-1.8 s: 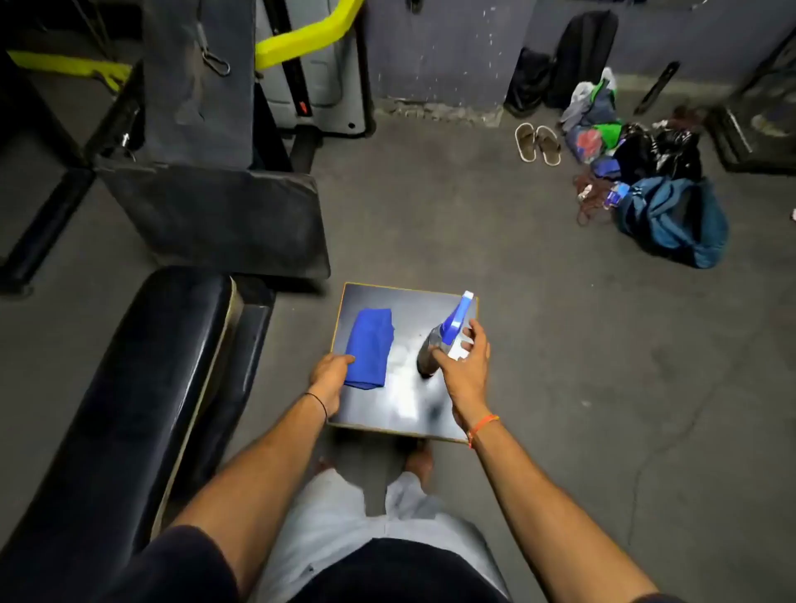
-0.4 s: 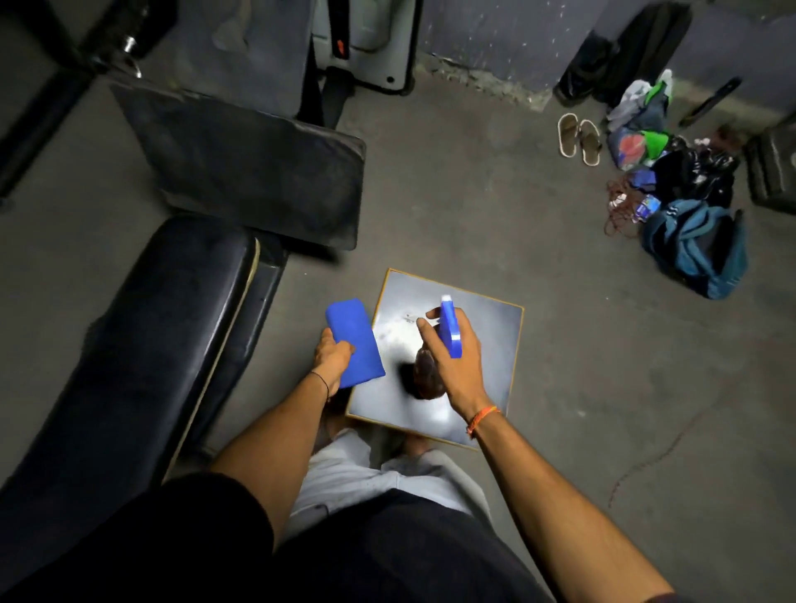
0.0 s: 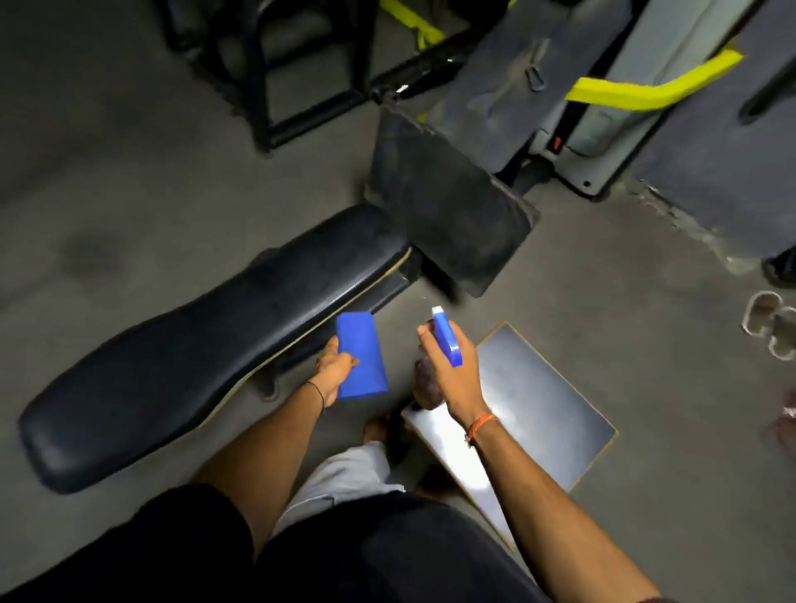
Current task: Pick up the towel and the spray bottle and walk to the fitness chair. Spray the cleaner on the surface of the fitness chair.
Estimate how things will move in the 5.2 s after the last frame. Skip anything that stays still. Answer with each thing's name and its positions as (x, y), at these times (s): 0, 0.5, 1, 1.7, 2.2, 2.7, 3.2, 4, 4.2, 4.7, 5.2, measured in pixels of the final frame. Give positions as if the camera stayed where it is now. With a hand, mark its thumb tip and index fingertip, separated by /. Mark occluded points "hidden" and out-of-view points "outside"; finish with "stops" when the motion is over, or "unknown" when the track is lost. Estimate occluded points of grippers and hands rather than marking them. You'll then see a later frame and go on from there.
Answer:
blue folded towel: (362, 353) (284, 346) (265, 294) (280, 276) stops
clear spray bottle with blue trigger head: (439, 356) (339, 343) (293, 289) (292, 264) (287, 273) (281, 320) (290, 336) (249, 348) (243, 340) (224, 376) (169, 390)
left hand: (357, 361)/(346, 338) (279, 358)/(265, 337) (251, 297)/(241, 278) (276, 288)/(260, 277) (255, 323)/(250, 307) (191, 385)/(160, 352) (191, 385)/(158, 352) (162, 405)/(120, 387) (148, 417)/(90, 412) (127, 438)/(80, 430) (116, 448)/(61, 464)
right hand: (423, 331)/(433, 348) (312, 327)/(309, 319) (269, 272)/(272, 270) (266, 257)/(270, 260) (261, 269)/(264, 269) (246, 310)/(265, 320) (256, 326)/(274, 333) (204, 350)/(232, 356) (205, 336)/(223, 343) (204, 389)/(208, 383) (138, 405)/(162, 399)

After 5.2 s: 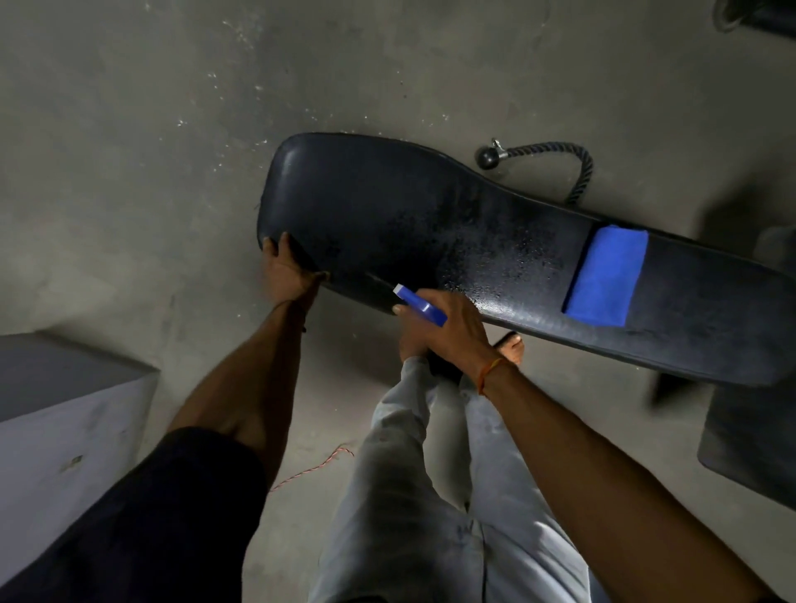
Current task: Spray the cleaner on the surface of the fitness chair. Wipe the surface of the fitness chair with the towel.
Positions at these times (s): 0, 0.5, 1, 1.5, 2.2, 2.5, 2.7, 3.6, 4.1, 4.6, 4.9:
blue folded towel: (607, 276) (607, 276) (607, 276) (607, 276) (607, 276) (607, 276) (607, 276) (607, 276) (610, 267) (548, 308) (550, 245)
clear spray bottle with blue trigger head: (427, 313) (447, 270) (479, 319) (518, 326) (730, 320) (712, 301) (689, 312) (704, 326) stops
left hand: (329, 277)/(283, 238) (332, 274)/(289, 237) (330, 272)/(282, 226) (417, 274)/(408, 225) (561, 299)/(569, 256) (532, 308)/(550, 240) (528, 310)/(550, 240) (527, 309)/(550, 239) (505, 259)/(509, 213) (499, 255)/(505, 210) (498, 253)/(503, 212)
right hand: (396, 308)/(414, 316) (408, 240)/(424, 263) (445, 292)/(460, 308) (499, 295)/(506, 305) outside outside (742, 293)/(770, 288) (680, 332)/(730, 341) (590, 293)/(598, 272) (540, 288)/(568, 264) (543, 214)/(564, 188)

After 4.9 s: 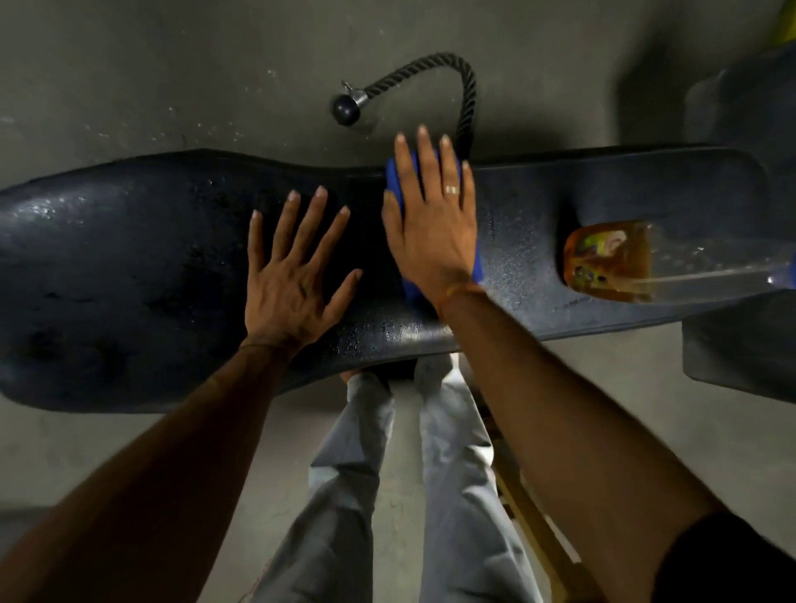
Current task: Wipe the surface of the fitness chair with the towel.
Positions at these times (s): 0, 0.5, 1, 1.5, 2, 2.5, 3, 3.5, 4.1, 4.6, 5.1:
blue folded towel: (430, 221) (393, 242) (362, 248) (345, 284) (324, 311) (290, 297) (257, 274) (202, 184) (176, 190) (134, 185) (88, 215)
left hand: (354, 271)/(337, 208) (251, 292)/(219, 233) (253, 292)/(220, 232) (249, 291)/(213, 231) (217, 281)/(179, 228) (180, 276)/(127, 226) (160, 275)/(126, 226) (122, 280)/(71, 236) (84, 301)/(31, 247) (66, 301)/(25, 249) (37, 305)/outside
right hand: (394, 192)/(411, 140) (354, 222)/(365, 166) (316, 231)/(325, 175) (299, 277)/(303, 222) (283, 326)/(285, 272) (246, 317)/(244, 260) (216, 304)/(213, 243) (145, 193)/(147, 128) (115, 207)/(112, 141) (63, 194)/(62, 128) (21, 240)/(9, 173)

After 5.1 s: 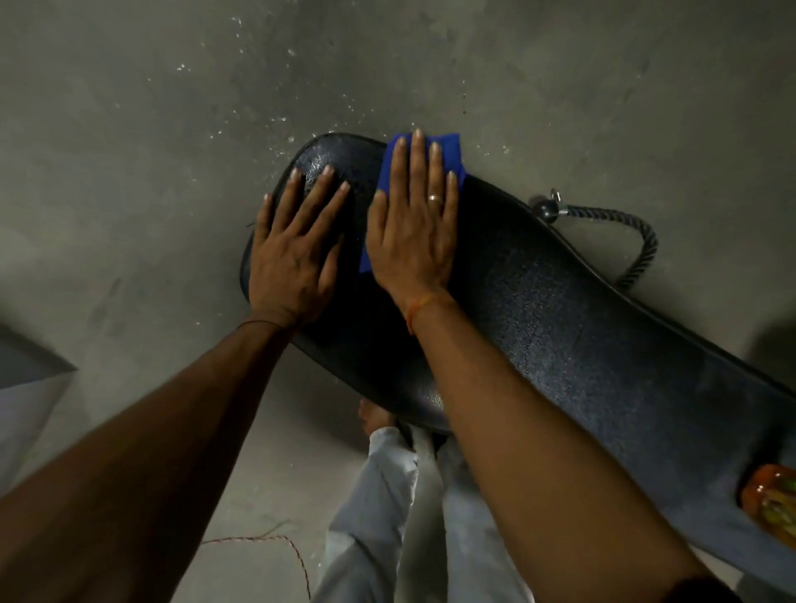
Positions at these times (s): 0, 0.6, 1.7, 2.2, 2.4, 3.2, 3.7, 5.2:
blue folded towel: (414, 199) (376, 255) (299, 223) (361, 156) (345, 250) (312, 195) (287, 280) (399, 263)
left hand: (339, 241)/(339, 185) (405, 278)/(393, 222) (326, 234)/(286, 174) (383, 166)/(372, 107) (365, 285)/(364, 225) (336, 201)/(309, 147) (313, 293)/(288, 240) (337, 233)/(334, 181)
right hand: (386, 195)/(413, 145) (472, 248)/(465, 209) (427, 249)/(430, 199) (430, 247)/(430, 200) (434, 244)/(440, 196) (433, 245)/(440, 197) (435, 244)/(441, 199) (371, 265)/(396, 211)

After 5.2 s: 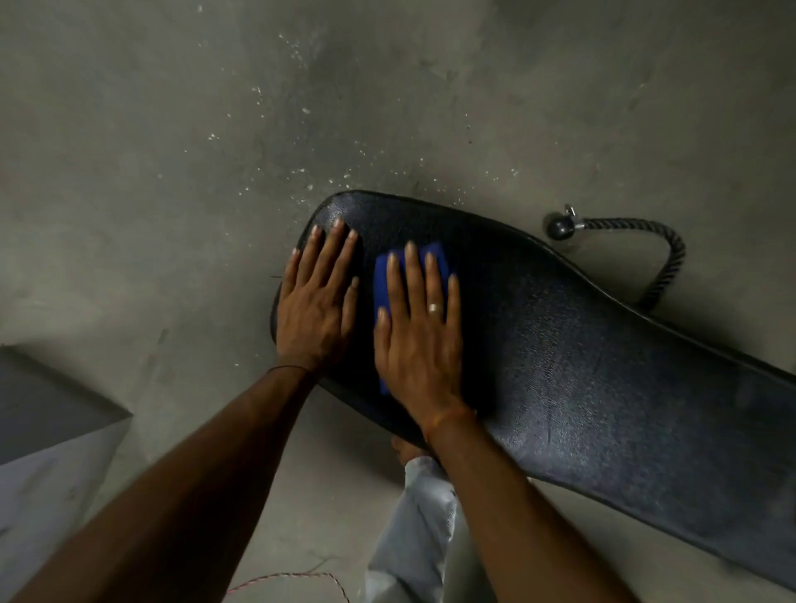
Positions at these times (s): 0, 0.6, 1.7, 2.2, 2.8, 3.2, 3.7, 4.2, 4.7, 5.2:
blue folded towel: (412, 305) (427, 262) (536, 272) (561, 307) (609, 309) (646, 391) (680, 432) (659, 424) (627, 431) (640, 446)
left hand: (353, 282)/(346, 235) (354, 284)/(347, 237) (436, 287)/(421, 237) (438, 288)/(424, 237) (502, 306)/(492, 250) (556, 303)/(542, 251) (557, 303)/(543, 251) (557, 302)/(542, 252) (563, 308)/(552, 257) (672, 487)/(683, 418)
right hand: (386, 309)/(404, 257) (403, 259)/(421, 210) (521, 264)/(547, 223) (539, 303)/(567, 261) (602, 300)/(631, 264) (619, 389)/(649, 346) (652, 436)/(683, 395) (627, 432)/(664, 393) (610, 447)/(634, 402) outside

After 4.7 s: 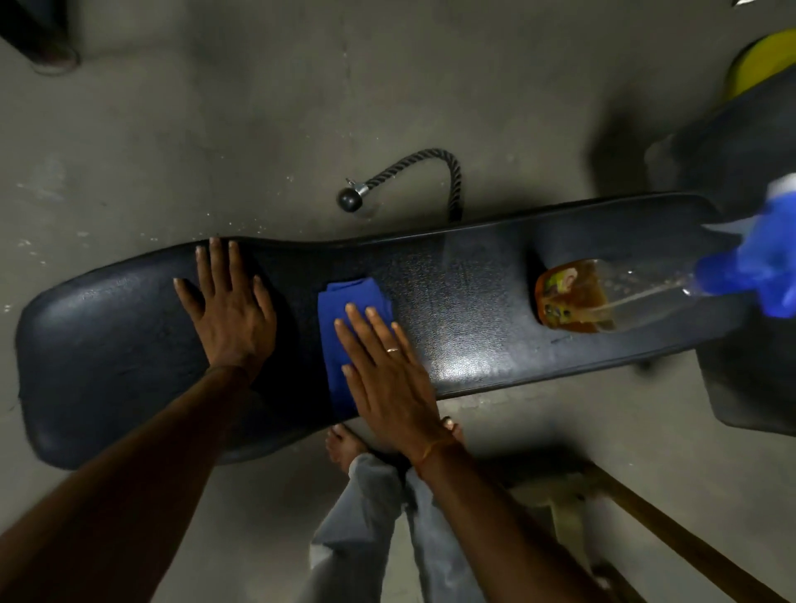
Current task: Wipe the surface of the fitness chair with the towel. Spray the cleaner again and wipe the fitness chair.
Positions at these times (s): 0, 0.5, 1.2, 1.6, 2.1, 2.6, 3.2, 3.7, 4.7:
blue folded towel: (356, 342) (366, 347) (350, 310) (349, 309) (348, 309) (352, 309) (356, 311) (357, 311) (350, 309)
clear spray bottle with blue trigger head: (659, 286) (659, 286) (609, 290) (562, 387) (482, 434) (512, 446) (514, 431) (588, 418) (498, 423)
left hand: (255, 281)/(227, 247) (400, 363)/(397, 304) (410, 374)/(412, 286) (410, 376)/(429, 268) (411, 377)/(428, 268) (414, 378)/(434, 268) (418, 378)/(436, 268) (417, 372)/(438, 265) (411, 370)/(429, 265)
right hand: (351, 362)/(346, 317) (538, 360)/(530, 342) (699, 251)/(764, 250) (612, 372)/(624, 404) (513, 434)/(498, 459) (568, 449)/(546, 466) (572, 430)/(552, 455) (690, 403)/(653, 417) (540, 417)/(536, 446)

